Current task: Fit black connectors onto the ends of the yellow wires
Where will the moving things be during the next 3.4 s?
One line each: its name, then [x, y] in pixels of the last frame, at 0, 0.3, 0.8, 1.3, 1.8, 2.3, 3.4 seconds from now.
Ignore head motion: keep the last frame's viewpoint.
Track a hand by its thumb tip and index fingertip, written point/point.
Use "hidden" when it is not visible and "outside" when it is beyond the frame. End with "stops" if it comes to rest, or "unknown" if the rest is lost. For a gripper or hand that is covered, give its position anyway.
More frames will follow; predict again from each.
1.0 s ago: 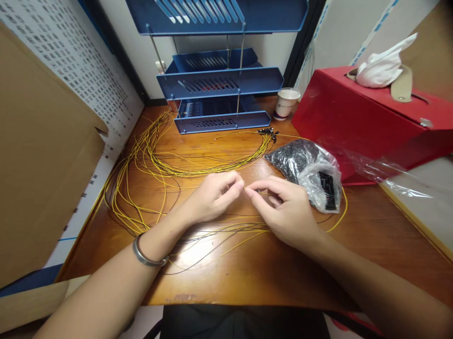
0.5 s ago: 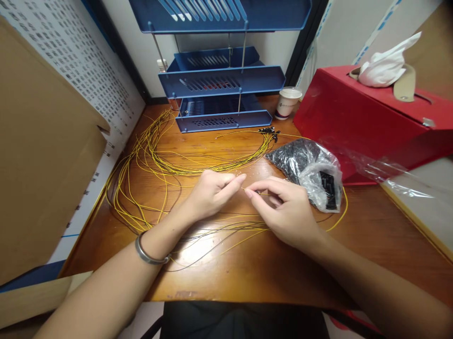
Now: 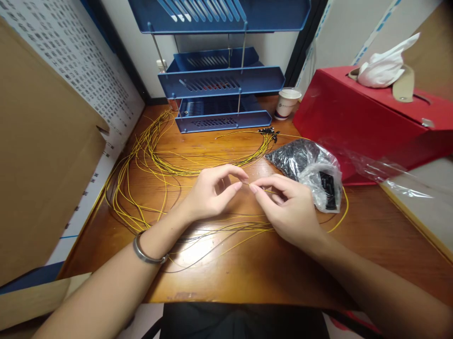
left hand: [242, 185]/[246, 181] [244, 183]/[243, 186] [245, 181]/[240, 189] [242, 175]/[231, 191] [245, 186]/[248, 183] [245, 183]/[244, 188] [244, 178]/[242, 186]

